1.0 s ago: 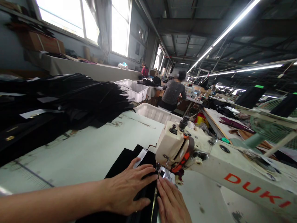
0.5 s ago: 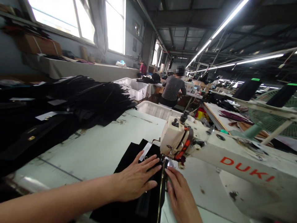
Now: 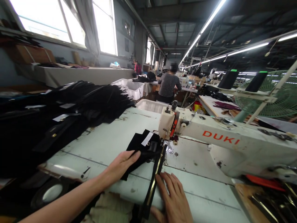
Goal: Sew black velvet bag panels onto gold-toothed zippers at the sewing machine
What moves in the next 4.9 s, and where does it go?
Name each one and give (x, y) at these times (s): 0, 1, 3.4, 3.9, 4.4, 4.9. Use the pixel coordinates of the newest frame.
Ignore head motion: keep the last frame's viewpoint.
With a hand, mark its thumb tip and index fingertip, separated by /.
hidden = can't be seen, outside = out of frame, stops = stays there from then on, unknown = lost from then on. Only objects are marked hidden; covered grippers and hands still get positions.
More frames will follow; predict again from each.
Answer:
black zipper with gold teeth: (154, 178) (164, 173) (162, 161) (161, 166) (161, 168) (161, 172)
left hand: (143, 153)/(140, 167) (145, 168)/(155, 163) unknown
right hand: (152, 199)/(155, 177) (166, 193)/(159, 189) (172, 156)/(166, 149) (169, 151)/(167, 151) (168, 148)/(167, 153) (170, 144)/(171, 145)

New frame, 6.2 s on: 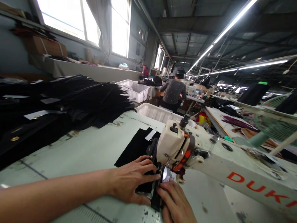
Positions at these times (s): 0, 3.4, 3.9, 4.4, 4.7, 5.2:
black velvet panel with leather trim and gold fitting: (138, 154) hidden hidden (189, 215) outside outside
black zipper with gold teeth: (158, 183) hidden hidden (157, 207) (153, 219) outside
plain black velvet panel with strap: hidden hidden (61, 94) (97, 183) (112, 203) (108, 214)
left hand: (148, 210)/(163, 181) (85, 90)/(83, 86) (76, 83)/(74, 82) (115, 185)/(109, 193) outside outside

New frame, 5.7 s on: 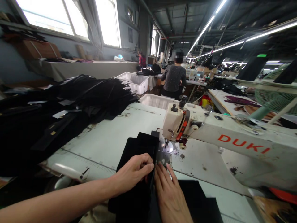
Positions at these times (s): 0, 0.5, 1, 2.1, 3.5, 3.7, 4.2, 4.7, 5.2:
black velvet panel with leather trim and gold fitting: (194, 206) (201, 206) (197, 181) (194, 169) (190, 164) stops
black zipper with gold teeth: (162, 201) (169, 198) (165, 176) (166, 170) (166, 164) stops
plain black velvet panel with strap: (135, 173) (137, 174) (137, 167) (142, 159) (140, 161) (142, 159) stops
left hand: (156, 165)/(150, 172) (155, 186)/(158, 181) (152, 191)/(171, 184) (156, 177)/(167, 158) (151, 176)/(169, 162) (157, 181)/(168, 158) (159, 177)/(169, 156) (160, 178)/(170, 157) (162, 178)/(168, 158)
right hand: (159, 183)/(150, 167) (172, 163)/(170, 155) (172, 159)/(168, 154) (170, 163)/(166, 155) (170, 163)/(165, 156) (171, 163)/(166, 158) (170, 164)/(166, 158) (170, 167)/(165, 159) (169, 167)/(166, 159)

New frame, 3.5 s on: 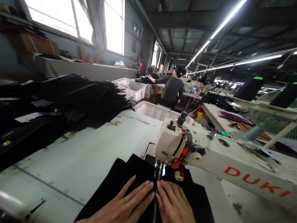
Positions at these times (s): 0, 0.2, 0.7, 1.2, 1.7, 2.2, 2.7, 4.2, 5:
black velvet panel with leather trim and gold fitting: (188, 198) (188, 198) (188, 199) (188, 197) (187, 197) (188, 197) (189, 190) outside outside
black zipper with gold teeth: (156, 197) (156, 198) (156, 197) (157, 194) (157, 195) (157, 194) (157, 191) (157, 208) (155, 207)
plain black velvet panel with strap: (123, 191) (126, 188) (126, 187) (126, 185) (126, 186) (127, 186) (130, 178) (118, 205) (116, 206)
left hand: (135, 216)/(162, 196) outside/(160, 189) (145, 221)/(161, 186) (147, 221)/(163, 187) (149, 220)/(160, 187) (145, 222)/(161, 185) (147, 205)/(162, 172) outside outside
right hand: (162, 194)/(157, 183) (163, 195)/(157, 185) (163, 196)/(157, 185) (161, 198)/(157, 186) (161, 197)/(157, 186) (160, 197)/(157, 182) (160, 185)/(159, 171) outside outside

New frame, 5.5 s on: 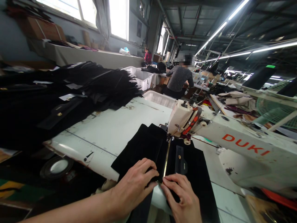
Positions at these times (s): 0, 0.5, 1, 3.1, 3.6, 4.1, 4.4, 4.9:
black velvet panel with leather trim and gold fitting: (190, 175) (190, 175) (191, 175) hidden hidden (188, 152) (189, 151) (189, 155)
black zipper with gold teeth: (167, 160) (167, 159) (167, 158) hidden (168, 148) (168, 144) (168, 142) (166, 145)
plain black velvet panel with strap: (140, 155) (141, 154) (140, 154) hidden (146, 143) (149, 136) (151, 132) (151, 131)
left hand: (157, 179)/(161, 180) (157, 188)/(165, 187) (144, 182)/(159, 185) unknown

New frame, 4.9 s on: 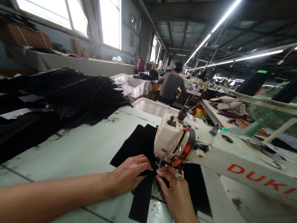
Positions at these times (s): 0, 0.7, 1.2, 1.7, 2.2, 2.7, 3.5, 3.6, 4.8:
black velvet panel with leather trim and gold fitting: (186, 183) (186, 183) (186, 183) (184, 181) (185, 184) (182, 180) (181, 182) (182, 183) (180, 188)
left hand: (150, 175)/(154, 174) (151, 179)/(154, 181) (150, 179)/(156, 184) (151, 179)/(156, 182) (147, 172)/(161, 175) (151, 179)/(156, 183) (152, 179)/(157, 181) stops
right hand: (160, 175)/(156, 173) (159, 177)/(158, 171) (164, 179)/(156, 173) (161, 176)/(159, 169) outside (172, 182)/(170, 181) (169, 170)/(161, 171) (169, 169)/(160, 170) (168, 173)/(162, 168)

